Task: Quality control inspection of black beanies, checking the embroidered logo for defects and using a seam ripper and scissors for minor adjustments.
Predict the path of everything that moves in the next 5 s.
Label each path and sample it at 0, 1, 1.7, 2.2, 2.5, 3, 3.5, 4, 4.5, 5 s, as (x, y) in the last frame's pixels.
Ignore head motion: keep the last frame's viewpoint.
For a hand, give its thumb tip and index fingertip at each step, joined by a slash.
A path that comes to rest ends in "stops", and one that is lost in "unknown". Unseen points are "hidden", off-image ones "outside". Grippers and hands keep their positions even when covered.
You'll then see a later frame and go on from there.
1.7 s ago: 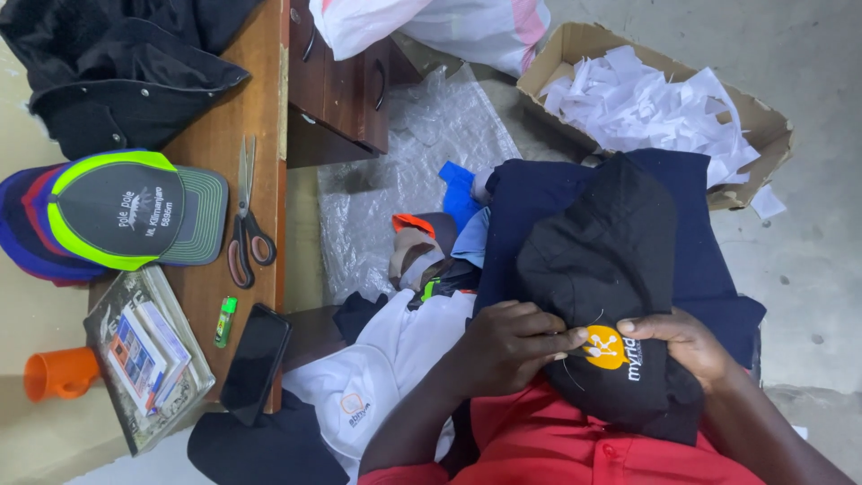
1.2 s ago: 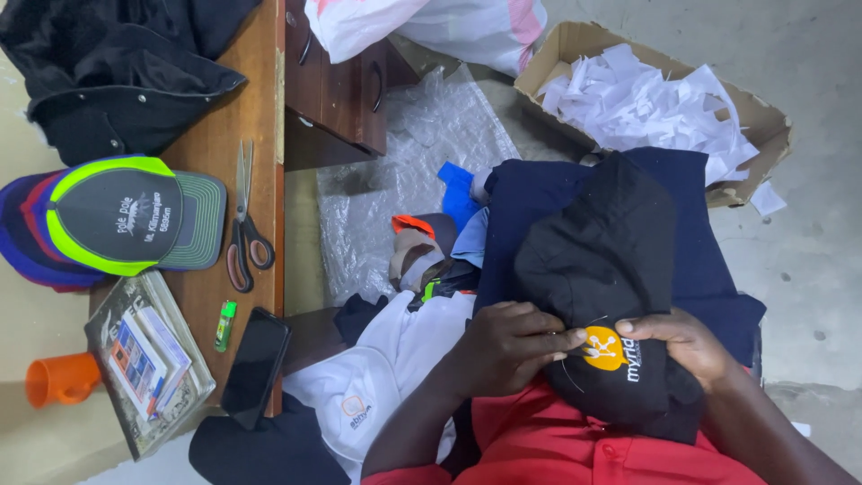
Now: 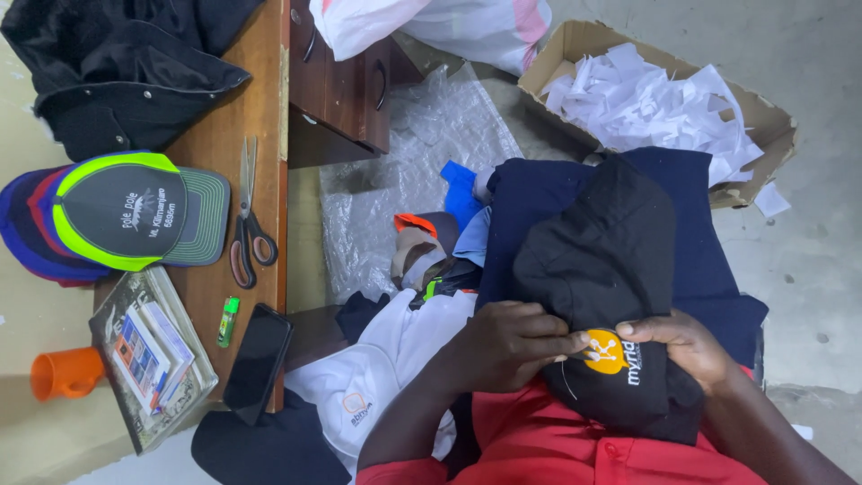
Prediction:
right hand: (624, 333)/(610, 327) (617, 334)/(592, 320) (619, 336)/(596, 310) (621, 334)/(596, 317) stops

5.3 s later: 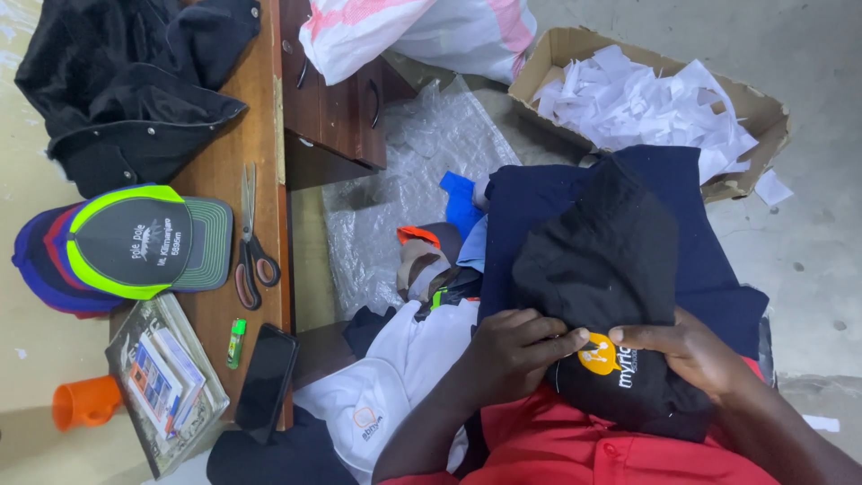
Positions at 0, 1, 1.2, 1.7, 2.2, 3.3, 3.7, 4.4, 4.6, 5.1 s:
black cap with orange logo: (605, 296) (635, 274) (636, 272) (643, 267) (646, 264) (647, 262) (651, 264) (655, 263) stops
left hand: (560, 345)/(583, 335) (584, 358)/(590, 329) (583, 358)/(589, 328) (581, 353)/(586, 324) (583, 354)/(587, 325) (579, 340)/(582, 321) (579, 345)/(576, 324) stops
right hand: (614, 332)/(591, 310) (633, 319)/(616, 300) (634, 318)/(620, 296) (650, 331)/(638, 319) (654, 335)/(642, 317) (652, 331)/(644, 313) (654, 346)/(644, 326) (664, 342)/(652, 326) (663, 351)/(655, 329) (660, 330)/(652, 318)

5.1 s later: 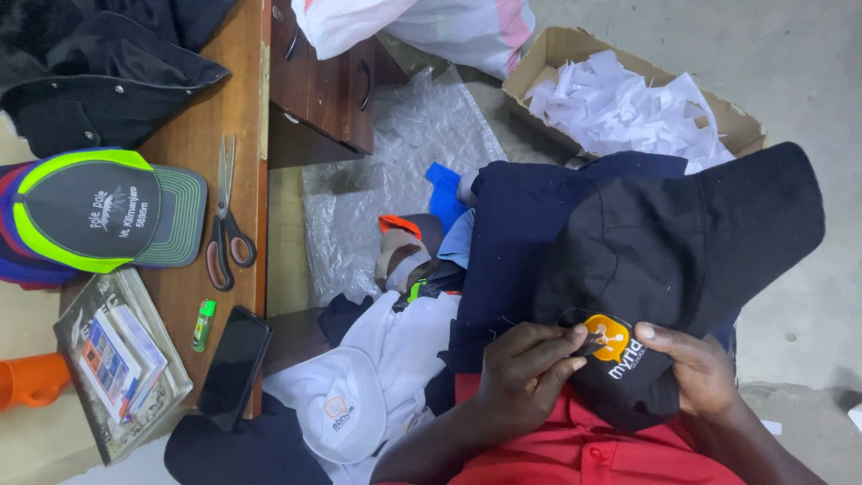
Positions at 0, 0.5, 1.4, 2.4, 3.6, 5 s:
black cap with orange logo: (655, 272) (651, 273) (644, 277) (625, 278) (619, 280) (609, 283)
small metal seam ripper: (594, 339) (593, 341) (587, 340) (588, 360) hidden hidden
left hand: (580, 355)/(581, 330) (573, 348)/(583, 331) (569, 345)/(575, 326) (568, 366)/(581, 342) (579, 369)/(592, 355) (573, 366)/(584, 344)
right hand: (645, 335)/(638, 323) (651, 362)/(639, 340) (638, 345)/(622, 330) (618, 311)/(612, 291) (634, 331)/(619, 306) (611, 323)/(616, 316)

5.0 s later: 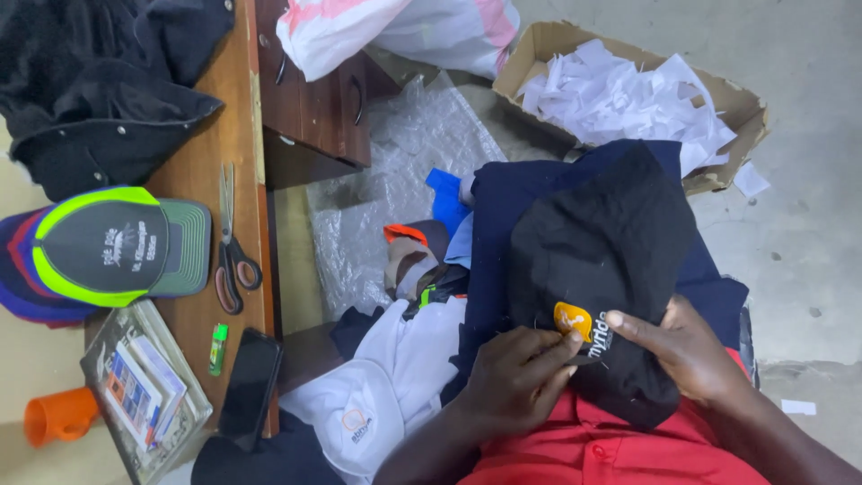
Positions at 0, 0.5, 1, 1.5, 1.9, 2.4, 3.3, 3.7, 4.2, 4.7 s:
small metal seam ripper: hidden hidden hidden hidden (578, 339) (583, 344) (589, 356) stops
right hand: (607, 316)/(612, 308) (605, 311)/(602, 312) (600, 313)/(623, 332) (602, 318)/(617, 334) (603, 317)/(614, 330) (603, 319)/(609, 325) (598, 324)/(591, 324) (600, 329)/(593, 319) (601, 326)/(595, 325) (600, 328)/(598, 331)

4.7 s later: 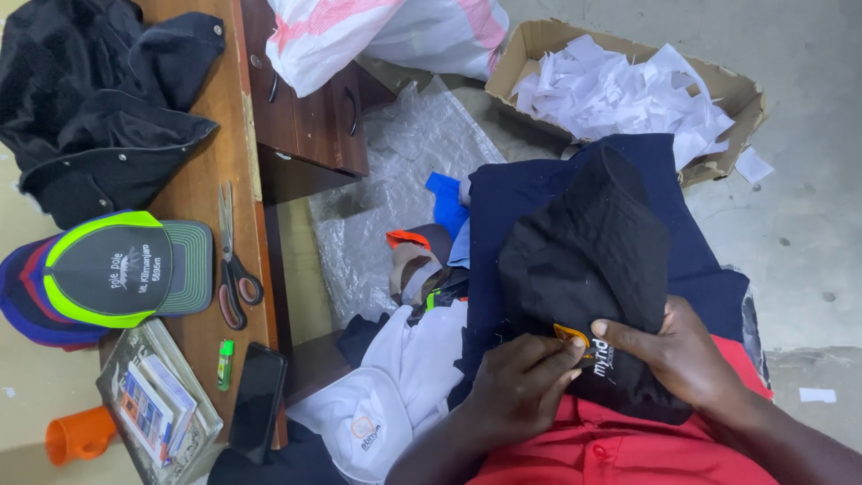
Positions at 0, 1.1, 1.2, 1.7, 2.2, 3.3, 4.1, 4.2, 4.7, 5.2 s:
black cap with orange logo: (589, 283) (586, 295) (586, 296) (586, 296) (582, 298) (580, 294) (574, 298) (579, 296) (632, 294) (611, 247)
left hand: (574, 369)/(580, 347) (569, 362)/(576, 343) (569, 363)/(576, 342) (567, 359)/(576, 340) (570, 361)/(576, 343) (576, 364)/(583, 343) (582, 365)/(584, 342) (575, 360)/(577, 339) (521, 347)/(509, 319) (245, 387)/(241, 378)
right hand: (595, 327)/(594, 330) (610, 301)/(596, 335) (610, 300)/(587, 327) (610, 300)/(661, 327) (605, 306)/(593, 324) (607, 298)/(587, 304) (600, 304)/(583, 322) (608, 302)/(589, 312) (644, 270)/(602, 252) (615, 264)/(611, 255)

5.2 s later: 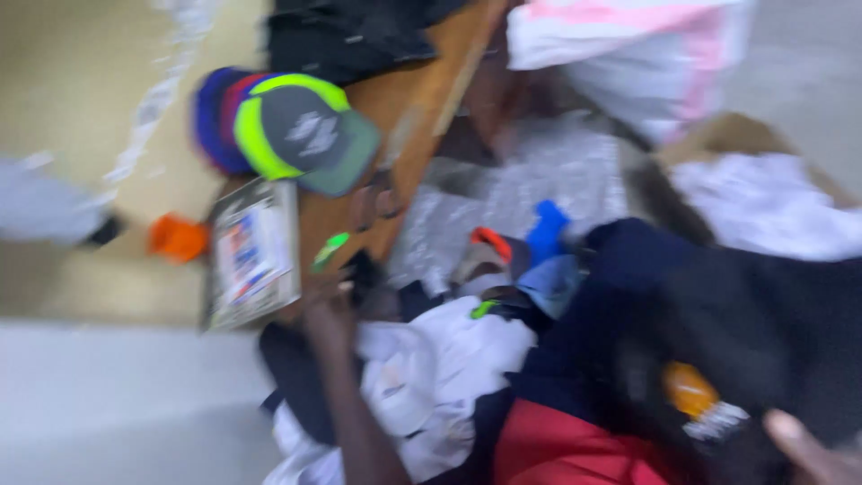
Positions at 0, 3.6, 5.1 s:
black cap with orange logo: (748, 364) hidden (707, 372)
green lighter: (330, 251) (326, 274) (368, 278)
left hand: (343, 285)/(341, 276) (309, 265)/(312, 271) (670, 409)/(681, 382)

